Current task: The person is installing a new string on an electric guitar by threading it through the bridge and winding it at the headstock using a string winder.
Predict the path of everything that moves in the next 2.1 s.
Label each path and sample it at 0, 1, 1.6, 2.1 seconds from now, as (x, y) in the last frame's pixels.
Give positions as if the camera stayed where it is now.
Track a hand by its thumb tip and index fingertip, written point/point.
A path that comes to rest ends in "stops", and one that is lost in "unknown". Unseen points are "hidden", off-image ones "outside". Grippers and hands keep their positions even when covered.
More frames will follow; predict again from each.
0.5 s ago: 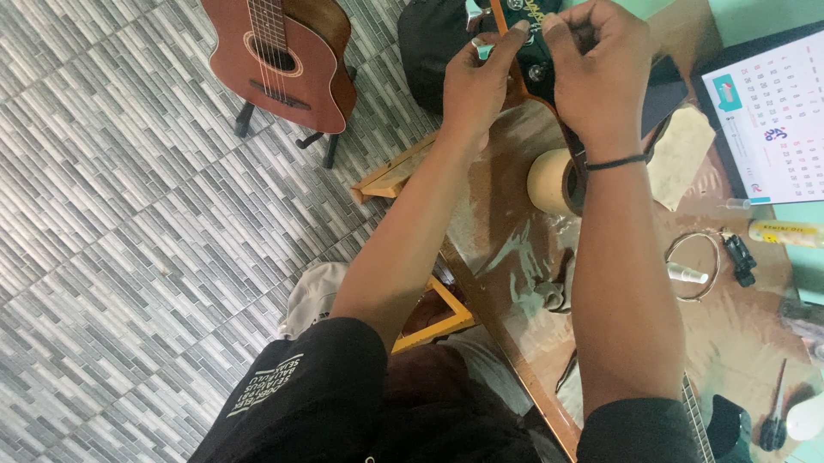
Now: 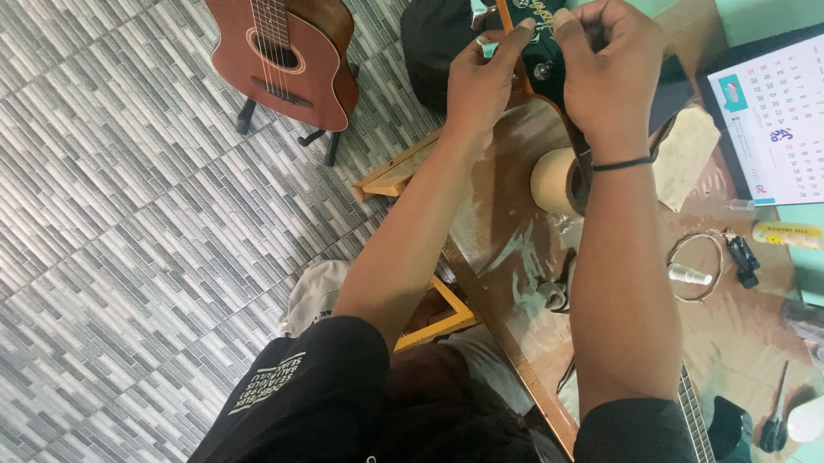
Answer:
thin metal guitar string: (554, 22) (544, 24) (537, 24) (539, 30)
right hand: (563, 15)/(565, 34) (553, 15)/(556, 37) (544, 14)/(549, 34) (551, 26)/(557, 5)

